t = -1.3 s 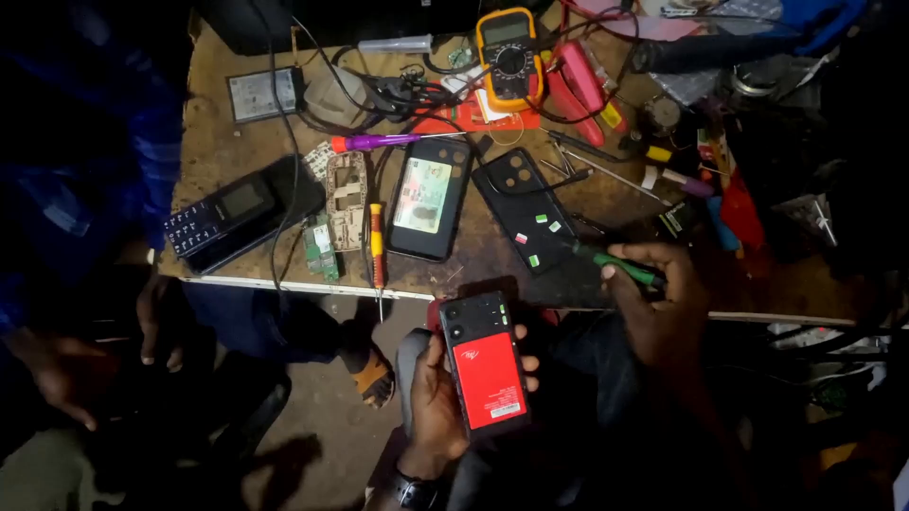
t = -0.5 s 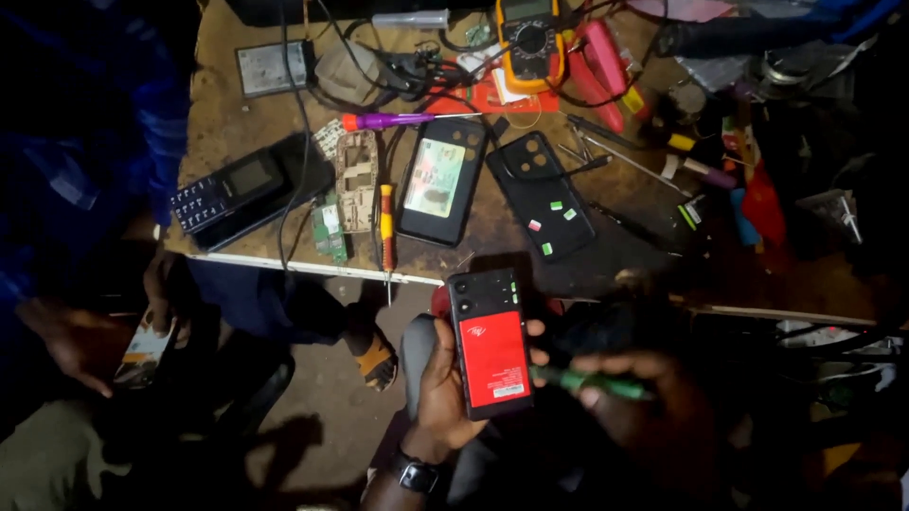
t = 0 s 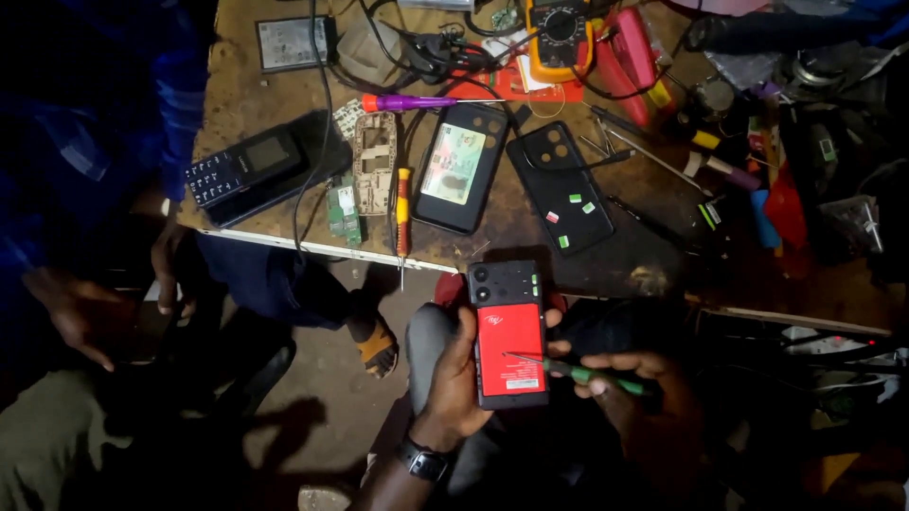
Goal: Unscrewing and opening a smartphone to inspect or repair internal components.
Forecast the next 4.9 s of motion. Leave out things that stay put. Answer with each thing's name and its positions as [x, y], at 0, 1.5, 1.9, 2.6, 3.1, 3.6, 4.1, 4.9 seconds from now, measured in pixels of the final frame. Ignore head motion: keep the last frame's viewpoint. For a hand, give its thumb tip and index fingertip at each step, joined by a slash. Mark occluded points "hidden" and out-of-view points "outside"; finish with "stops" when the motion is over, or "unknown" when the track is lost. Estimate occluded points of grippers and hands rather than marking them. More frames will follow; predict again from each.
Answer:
green-handled screwdriver: [588, 375] [591, 413] [591, 416] [589, 423] stops
left hand: [463, 311]/[542, 304] [467, 315]/[543, 308] [474, 318]/[544, 307] [478, 319]/[536, 302] [488, 320]/[529, 299] [489, 320]/[531, 298] [491, 321]/[532, 301] [495, 324]/[528, 303]
right hand: [596, 379]/[603, 365] [606, 428]/[625, 402] [603, 433]/[625, 404] [604, 448]/[621, 419] [600, 445]/[616, 417] [597, 445]/[617, 421] [599, 446]/[611, 419] [595, 455]/[603, 423]

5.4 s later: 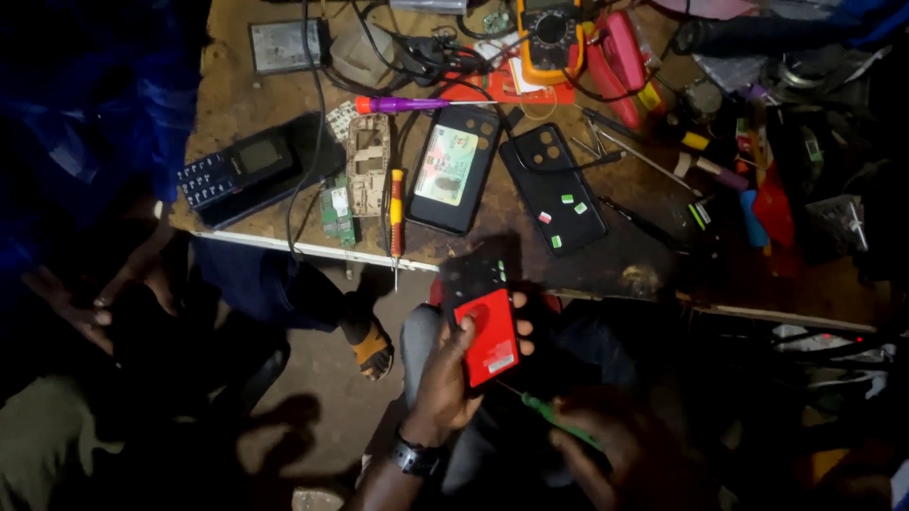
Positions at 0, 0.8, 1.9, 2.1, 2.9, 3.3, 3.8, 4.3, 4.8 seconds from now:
smartphone with exposed red battery: [481, 322] [464, 313] [466, 318] [465, 318] [492, 338] [494, 339] [500, 338] stops
green-handled screwdriver: [552, 414] [544, 386] [539, 396] [550, 390] [633, 247] [608, 322] [556, 360] stops
left hand: [468, 318]/[499, 289] [451, 307]/[488, 281] [450, 314]/[492, 294] [446, 315]/[489, 294] [445, 316]/[530, 323] [441, 314]/[530, 307] [457, 317]/[520, 299] [454, 341]/[470, 347] [474, 331]/[528, 305]
right hand: [558, 442]/[556, 410] [542, 390]/[556, 385] [526, 401]/[540, 382] [537, 405]/[554, 378] [630, 250]/[643, 247] [623, 328]/[631, 324] [568, 365]/[575, 359] stops

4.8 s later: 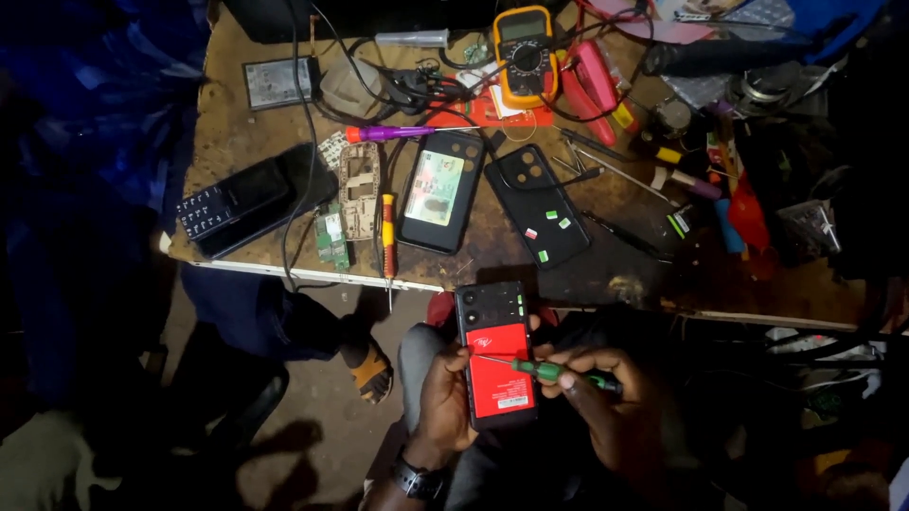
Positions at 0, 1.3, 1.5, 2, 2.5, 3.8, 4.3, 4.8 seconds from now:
green-handled screwdriver: [554, 372] [560, 392] [559, 393] [556, 400] [551, 396] [544, 399] [523, 400] [595, 327]
left hand: [469, 348]/[520, 320] [452, 339]/[526, 325] [454, 339]/[525, 327] [457, 342]/[522, 324] [435, 353]/[523, 323] [449, 340]/[517, 333] [460, 345]/[525, 328] [435, 333]/[509, 314]
right hand: [565, 377]/[569, 373] [564, 405]/[579, 394] [563, 404]/[579, 395] [560, 419]/[560, 414] [550, 417]/[559, 392] [536, 414]/[547, 386] [516, 421]/[522, 407] [603, 347]/[610, 326]

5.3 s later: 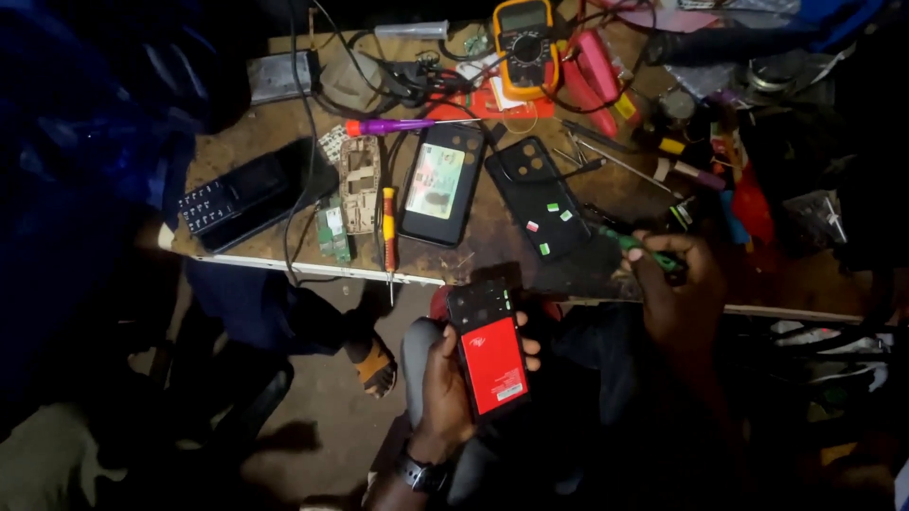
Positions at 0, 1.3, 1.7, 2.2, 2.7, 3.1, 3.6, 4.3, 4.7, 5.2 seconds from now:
green-handled screwdriver: [633, 248] [611, 287] [565, 357] [570, 363] [574, 368] [587, 369] [603, 392] [597, 388] [586, 391] [556, 380]
left hand: [447, 328]/[521, 319] [446, 324]/[517, 312] [472, 341]/[514, 311] [499, 345]/[508, 309] [501, 347]/[509, 310] [443, 330]/[526, 315] [420, 327]/[512, 304] [422, 328]/[515, 309] [454, 338]/[523, 321] [442, 336]/[515, 319]
right hand: [636, 252]/[646, 249] [648, 282]/[641, 289] [587, 349]/[583, 351] [590, 358]/[591, 357] [594, 363]/[595, 361] [617, 375]/[625, 369] [629, 403]/[645, 391] [621, 404]/[640, 391] [606, 411]/[602, 400] [554, 403]/[561, 390]

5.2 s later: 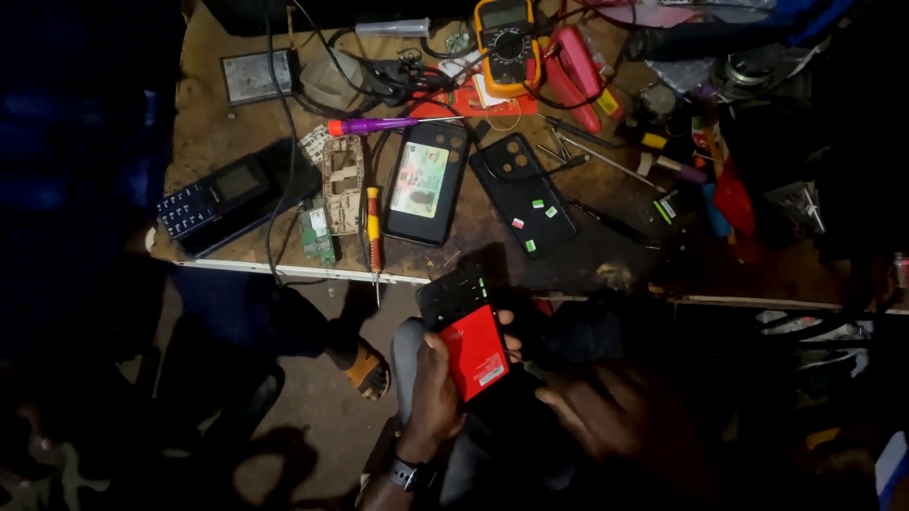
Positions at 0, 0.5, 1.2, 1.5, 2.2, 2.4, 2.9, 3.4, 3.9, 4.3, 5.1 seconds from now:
smartphone with exposed red battery: [466, 338] [460, 336] [456, 332] [450, 331] [453, 330] [452, 329] [454, 331] [465, 336] [477, 344] [478, 343] [483, 347]
green-handled screwdriver: [545, 378] [546, 370] [551, 369] [545, 366] [540, 365] [543, 363] [636, 267] [627, 232] [582, 362] [586, 408] [543, 411]
left hand: [430, 336]/[504, 317] [424, 335]/[490, 310] [422, 332]/[481, 301] [420, 333]/[478, 303] [425, 341]/[484, 310] [420, 336]/[448, 310] [417, 333]/[474, 301] [422, 336]/[491, 310] [420, 328]/[521, 323] [431, 326]/[507, 316] [428, 331]/[526, 334]
right hand: [544, 400]/[550, 387] [547, 385]/[551, 381] [538, 386]/[548, 363] [541, 383]/[549, 365] [531, 375]/[539, 356] [528, 373]/[543, 363] [622, 269]/[629, 262] [616, 230]/[630, 228] [609, 377]/[625, 363] [607, 424]/[625, 400] [553, 428]/[567, 406]

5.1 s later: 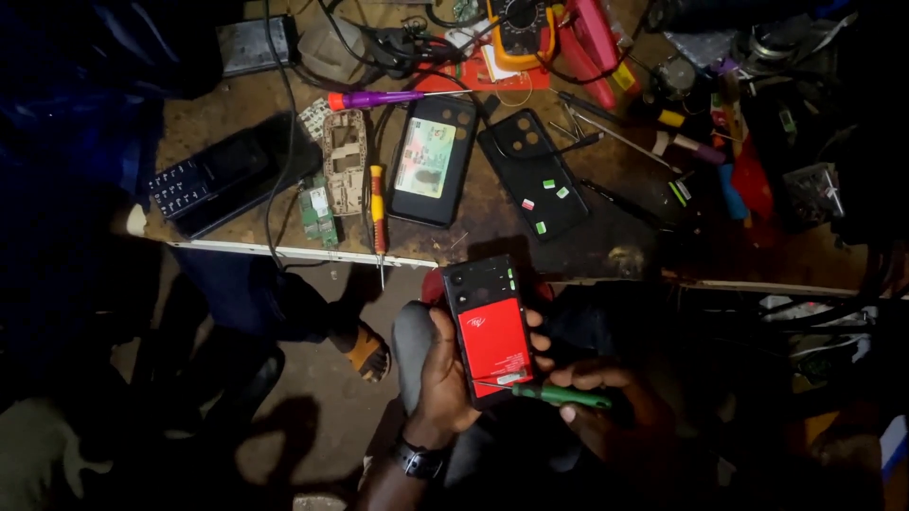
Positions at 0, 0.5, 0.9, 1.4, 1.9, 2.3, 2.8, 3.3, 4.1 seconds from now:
smartphone with exposed red battery: [490, 331] [490, 331] [487, 331] [489, 329] [491, 329] [492, 330] [492, 332] [489, 333] [470, 322]
green-handled screwdriver: [551, 395] [548, 395] [552, 398] [549, 400] [551, 401] [538, 420] [533, 420] [540, 414] [535, 385]
left hand: [433, 314]/[534, 317] [463, 325]/[537, 318] [420, 320]/[535, 319] [423, 320]/[536, 320] [422, 325]/[534, 317] [422, 328]/[530, 314] [425, 329]/[529, 314] [419, 330]/[518, 309] [413, 318]/[507, 306]
right hand: [561, 412]/[576, 390] [557, 411]/[570, 388] [563, 414]/[579, 395] [558, 416]/[577, 398] [561, 420]/[575, 403] [560, 447]/[552, 441] [560, 472]/[542, 450] [545, 437]/[549, 412] [513, 387]/[533, 386]

